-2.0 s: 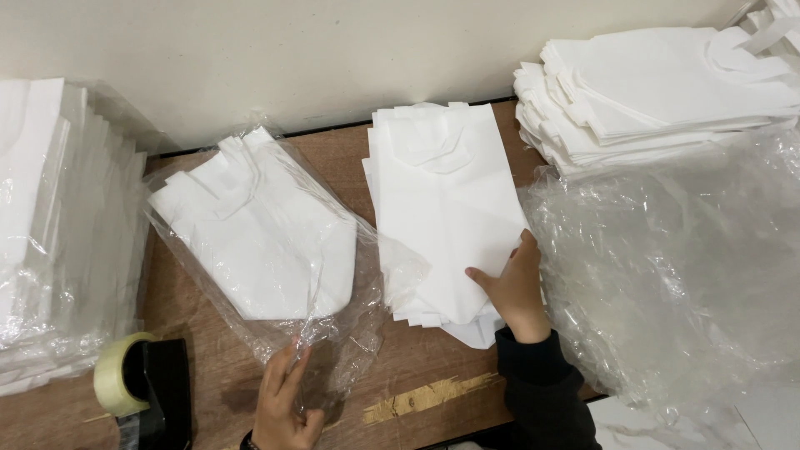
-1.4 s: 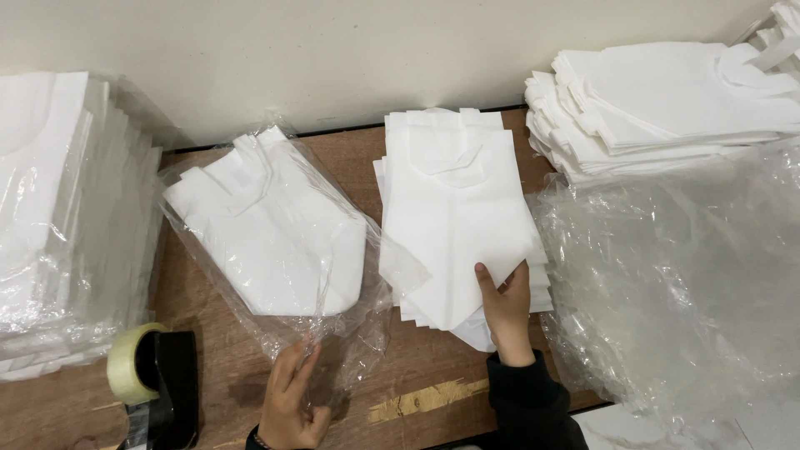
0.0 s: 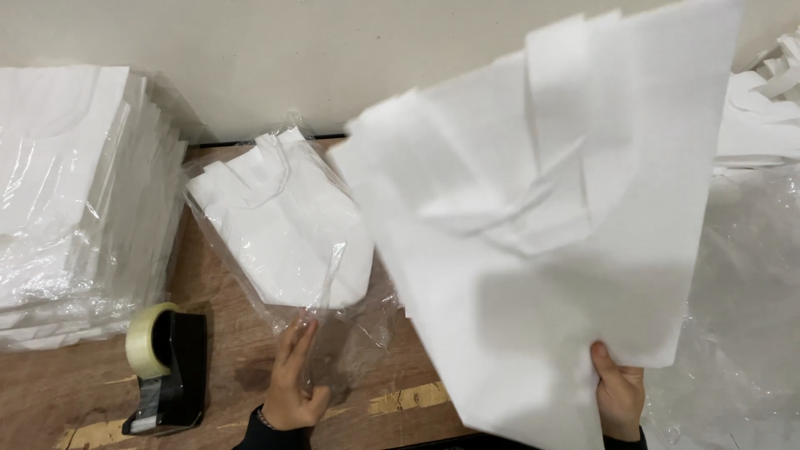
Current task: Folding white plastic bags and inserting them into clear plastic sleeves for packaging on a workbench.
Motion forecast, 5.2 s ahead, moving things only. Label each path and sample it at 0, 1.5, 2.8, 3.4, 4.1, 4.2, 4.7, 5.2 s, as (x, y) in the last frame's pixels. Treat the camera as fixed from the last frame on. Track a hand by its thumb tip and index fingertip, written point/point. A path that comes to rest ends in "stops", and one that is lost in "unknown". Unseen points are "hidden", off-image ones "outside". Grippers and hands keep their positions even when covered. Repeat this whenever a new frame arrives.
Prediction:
clear plastic sleeve holding white bags: (294, 244) (284, 257) (288, 237) (280, 237) (276, 247) (279, 249) (282, 257) (288, 259)
bunch of folded white bags: (538, 238) (424, 403) (446, 344) (417, 331) (396, 338) (399, 338) (326, 300) (286, 269)
left hand: (321, 383)/(315, 322) (305, 364)/(290, 318) (305, 352)/(315, 294) (291, 373)/(324, 327) (291, 384)/(318, 347) (293, 387)/(320, 351) (301, 396)/(321, 362) (319, 396)/(335, 373)
right hand: (599, 345)/(607, 324) outside/(503, 412) (521, 306)/(497, 296) (520, 378)/(510, 344) (502, 377)/(495, 367) (499, 383)/(502, 377) (420, 357)/(410, 331) (356, 288)/(357, 259)

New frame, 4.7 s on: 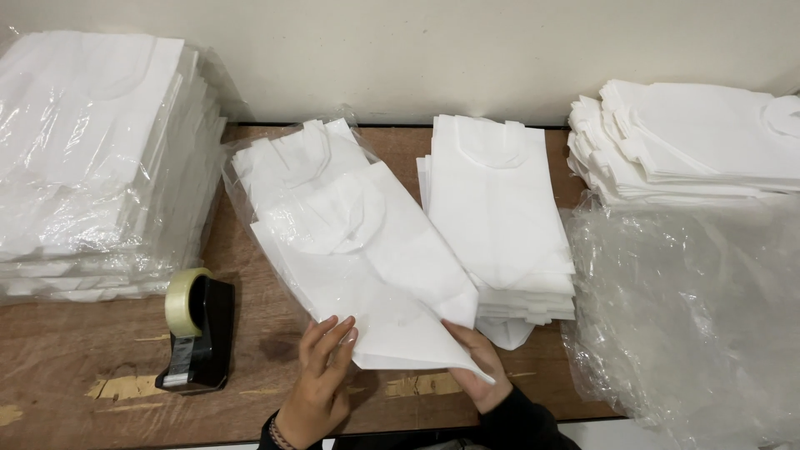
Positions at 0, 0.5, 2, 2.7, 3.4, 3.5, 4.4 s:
clear plastic sleeve holding white bags: (322, 231) (327, 234) (320, 243) (317, 231) (310, 202) (312, 203) (327, 201)
bunch of folded white bags: (369, 273) (336, 240) (319, 229) (313, 209) (302, 178) (304, 180) (309, 184)
left hand: (329, 367)/(354, 334) (345, 369)/(365, 346) (346, 374)/(351, 358) (342, 371)/(348, 356) (337, 334)/(351, 309) (335, 325)/(353, 306) (343, 332)/(356, 306)
right hand: (445, 342)/(435, 317) (389, 269)/(388, 242) (361, 319)/(363, 280) (344, 301)/(359, 270) (347, 254)/(352, 235) (346, 255)/(351, 235) (392, 312)/(379, 279)

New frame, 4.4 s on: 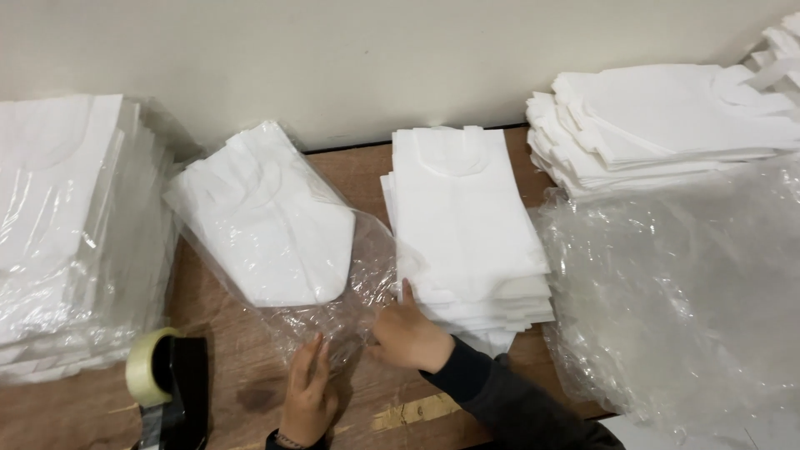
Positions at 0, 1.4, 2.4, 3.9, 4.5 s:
clear plastic sleeve holding white bags: (281, 244) (280, 242) (272, 248) (274, 264) (268, 267)
bunch of folded white bags: (462, 210) (456, 229) (454, 254) (440, 387) (430, 381)
left hand: (318, 375)/(323, 349) (310, 367)/(315, 342) (319, 371)/(322, 348) (287, 351)/(284, 300) (316, 362)/(327, 314)
right hand: (364, 347)/(347, 314) (495, 276)/(510, 265) (500, 308)/(536, 310) outside/(535, 435) (513, 444)/(501, 399)

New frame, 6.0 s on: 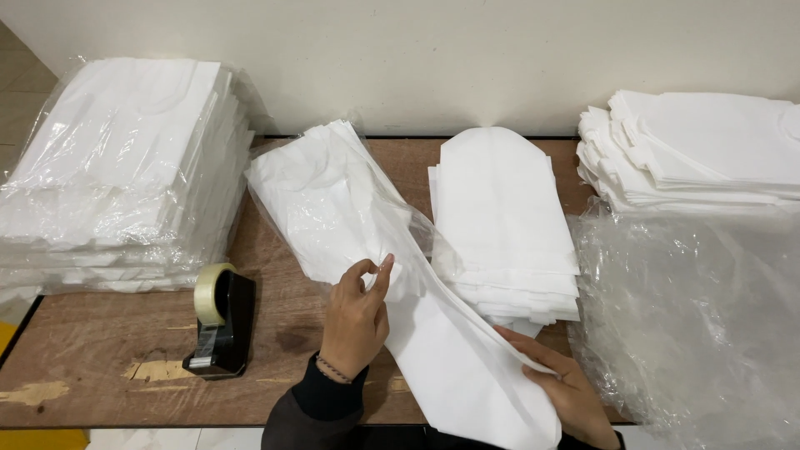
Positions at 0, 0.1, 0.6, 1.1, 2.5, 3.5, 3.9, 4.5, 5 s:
clear plastic sleeve holding white bags: (340, 215) (340, 219) (341, 227) (340, 232) (341, 236) (338, 215) (345, 218) (341, 215) (340, 215)
bunch of folded white bags: (448, 337) (441, 324) (379, 273) (340, 230) (337, 226) (329, 198) stops
left hand: (366, 295)/(391, 258) (368, 307)/(392, 267) (384, 330)/(401, 291) (392, 345)/(407, 313) (386, 345)/(398, 324) (374, 314)/(383, 299) (363, 316)/(368, 302) stops
right hand: (521, 370)/(506, 339) (513, 362)/(510, 332) (449, 351)/(449, 332) (400, 270)/(404, 255) (443, 308)/(393, 281) (367, 272)/(367, 277) (402, 308)/(390, 295) (548, 266)/(564, 268) (538, 264)/(576, 269)

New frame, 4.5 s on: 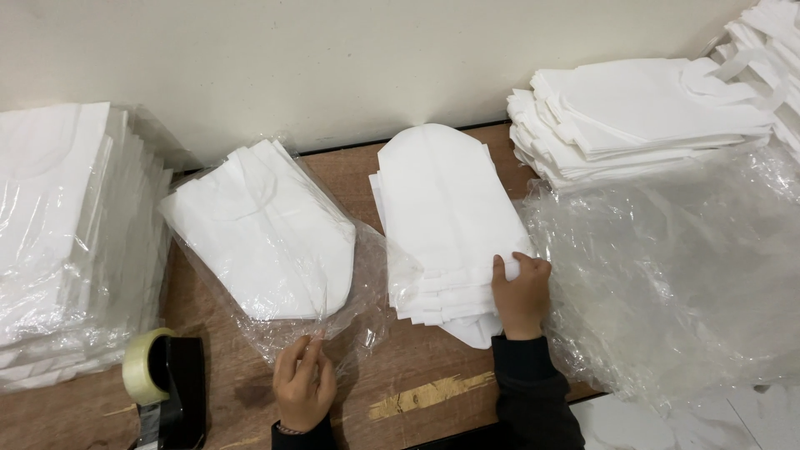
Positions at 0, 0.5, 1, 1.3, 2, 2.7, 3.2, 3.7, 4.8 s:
clear plastic sleeve holding white bags: (275, 250) (274, 250) (273, 252) (273, 253) (273, 250) (270, 252) (273, 260) (273, 261) (267, 265)
bunch of folded white bags: (448, 215) (446, 214) (450, 215) (458, 228) (470, 268) (473, 269) (473, 280) (541, 324) (497, 357)
left hand: (318, 354)/(320, 335) (319, 353)/(320, 335) (318, 354)/(320, 334) (317, 354)/(319, 336) (320, 354)/(320, 335) (316, 343)/(316, 318) (318, 341)/(325, 311) (321, 330)/(325, 286) (317, 327)/(322, 272)
right hand: (498, 258)/(514, 256) (488, 258)/(525, 254) (481, 271)/(515, 258) (517, 269)/(524, 271) (562, 311)/(617, 311) (544, 328)/(557, 314) (529, 342)/(538, 326) (626, 374)/(649, 352) (644, 444)/(621, 390)

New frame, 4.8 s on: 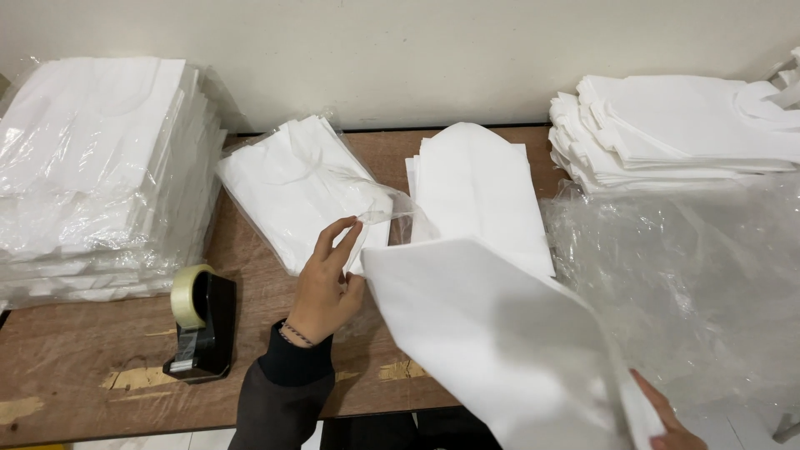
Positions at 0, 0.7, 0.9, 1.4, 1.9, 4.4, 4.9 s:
clear plastic sleeve holding white bags: (315, 210) (313, 216) (313, 217) (314, 227) (318, 238) (315, 229) (316, 226)
bunch of folded white bags: (506, 350) (434, 311) (439, 296) (400, 310) (368, 280) (319, 223) (316, 217)
left hand: (350, 274)/(362, 224) (358, 295)/(378, 252) (357, 305)/(377, 264) (353, 323)/(378, 283) (360, 333)/(386, 296) (360, 338)/(379, 305) (359, 338)/(381, 305)
right hand: outside/(627, 400) (511, 338)/(515, 322) (505, 357)/(502, 340) (469, 353)/(462, 339) (418, 324)/(409, 308) (352, 318)/(356, 275) (384, 281)/(357, 263)

